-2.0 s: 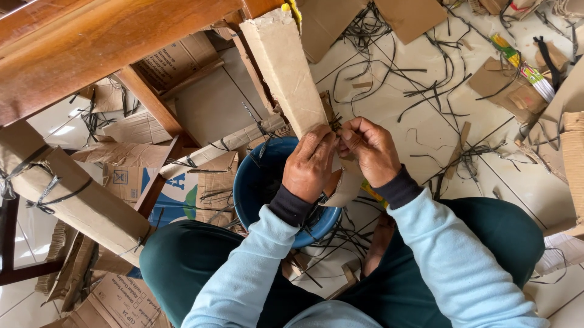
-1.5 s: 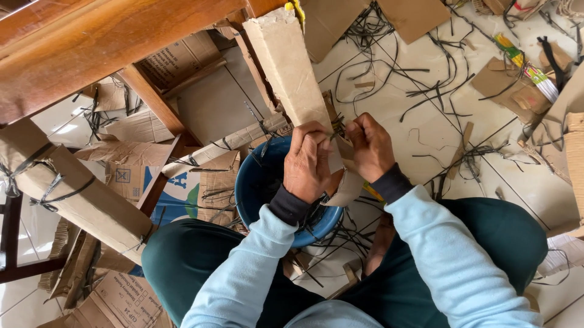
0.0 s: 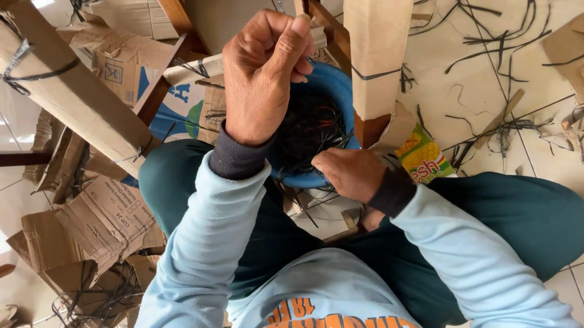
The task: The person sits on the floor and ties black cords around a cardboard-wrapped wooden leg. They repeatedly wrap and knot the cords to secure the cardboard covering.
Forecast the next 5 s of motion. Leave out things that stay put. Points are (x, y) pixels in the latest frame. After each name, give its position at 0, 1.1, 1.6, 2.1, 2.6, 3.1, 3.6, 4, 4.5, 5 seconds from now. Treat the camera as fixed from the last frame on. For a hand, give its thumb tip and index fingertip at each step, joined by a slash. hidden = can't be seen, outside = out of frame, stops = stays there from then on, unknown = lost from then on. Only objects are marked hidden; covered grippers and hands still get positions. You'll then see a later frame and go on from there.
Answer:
black plastic cord: (306, 91) (285, 88) (341, 110) (373, 97) (434, 141) (377, 128) (366, 122) (377, 121) (371, 112) (363, 126)
left hand: (300, 25)/(305, 46) (272, 18)/(275, 45) (346, 97)/(335, 87) (363, 127)/(365, 123) (360, 160)/(338, 150) (348, 147)/(342, 147) (352, 130)/(342, 126) (367, 135)/(352, 114) (361, 157)/(370, 143) (360, 133)/(368, 156)
right hand: (330, 169)/(321, 170) (301, 146)/(304, 148) (345, 113)/(338, 112) (368, 104)/(358, 103) (492, 60)/(485, 68) (409, 113)/(404, 106) (375, 132)/(388, 115) (405, 120)/(398, 112) (380, 120)/(370, 108) (373, 144)/(357, 114)

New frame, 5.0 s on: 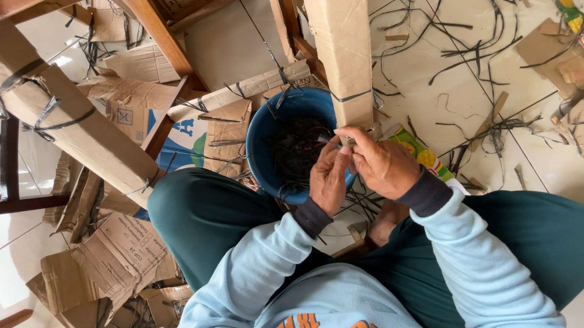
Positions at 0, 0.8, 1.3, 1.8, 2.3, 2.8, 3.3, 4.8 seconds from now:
black plastic cord: (348, 140) (346, 140) (356, 144) (359, 143) (360, 149) (362, 150) (364, 151) (374, 147)
left hand: (345, 146)/(356, 167) (349, 145)/(358, 159) (327, 139)/(336, 147) (333, 134)/(339, 136) (341, 130)/(346, 134) (344, 128)/(348, 136) (341, 146)/(346, 138) (371, 147)/(373, 142)
right hand: (358, 155)/(340, 130) (362, 157)/(355, 142) (389, 143)/(386, 126) (385, 129)/(385, 134) (350, 126)/(348, 129) (355, 132)/(356, 132) (386, 111)/(388, 125) (370, 174)/(374, 180)

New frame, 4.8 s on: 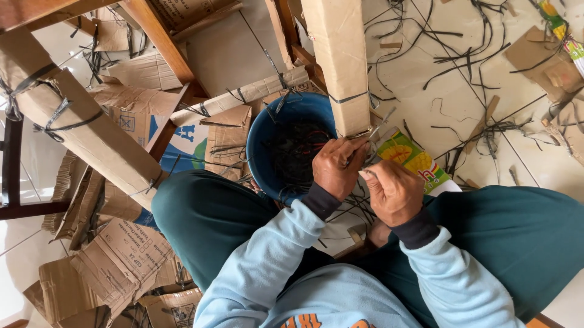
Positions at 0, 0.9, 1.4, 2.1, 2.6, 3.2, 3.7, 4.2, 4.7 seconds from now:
black plastic cord: (367, 144) (362, 144) (357, 143) (362, 143) (362, 151) (354, 150) (345, 154) (353, 155) (353, 150)
left hand: (364, 144)/(366, 139) (366, 147)/(367, 146) (354, 140)/(354, 145) (356, 140)/(357, 127) (357, 158)/(360, 158) (334, 155)/(337, 160) (337, 150)/(339, 152) (331, 148)/(335, 154) (332, 152)/(339, 154)
right hand: (364, 169)/(367, 176) (372, 148)/(368, 136) (363, 151)/(360, 140) (374, 155)/(371, 160) (366, 150)/(367, 157) (376, 154)/(373, 151) (343, 165)/(341, 172) (375, 151)/(372, 162) (375, 149)/(364, 151)

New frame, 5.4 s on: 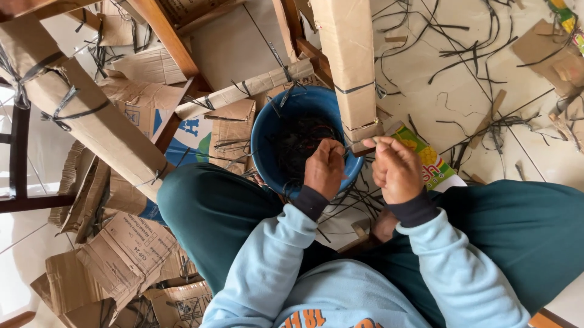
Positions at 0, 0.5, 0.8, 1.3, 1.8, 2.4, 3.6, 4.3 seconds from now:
left hand: (334, 151)/(344, 149) (341, 153)/(344, 151) (346, 152)/(346, 150) (337, 148)/(339, 147) (339, 149)/(340, 150) (340, 150)/(339, 151) (336, 151)/(332, 141) (335, 149)/(331, 141)
right hand: (379, 145)/(366, 140) (361, 163)/(350, 141) (359, 167)/(346, 141) (360, 165)/(345, 140) (356, 155)/(348, 143) (355, 153)/(351, 143) (358, 151)/(356, 146) (359, 149)/(359, 147)

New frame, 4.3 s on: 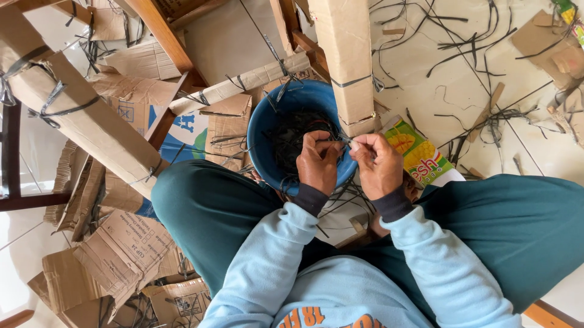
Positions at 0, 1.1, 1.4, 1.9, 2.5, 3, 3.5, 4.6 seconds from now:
left hand: (332, 144)/(328, 136) (331, 144)/(326, 136) (334, 144)/(335, 137) (337, 134)/(339, 139) (331, 133)/(337, 137) (333, 142)/(338, 149) (340, 141)/(340, 151) (295, 119)/(301, 114)
right hand: (356, 144)/(357, 142) (354, 149)/(354, 153) (354, 144)/(352, 152) (356, 143)/(352, 152) (350, 142)/(346, 149) (355, 141)/(352, 149) (360, 136)/(357, 144) (383, 106)/(377, 91)

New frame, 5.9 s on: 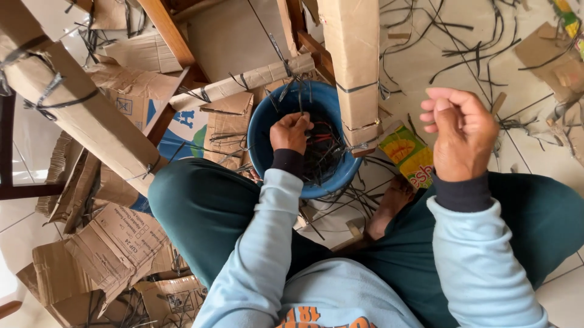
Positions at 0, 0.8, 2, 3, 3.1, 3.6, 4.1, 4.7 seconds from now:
black plastic cord: (300, 105) (367, 35) outside outside outside outside outside outside
left hand: (307, 115)/(308, 118) (352, 41)/(348, 47) outside outside outside outside outside outside
right hand: (443, 102)/(430, 93) (389, 34)/(384, 39) outside outside outside outside outside outside

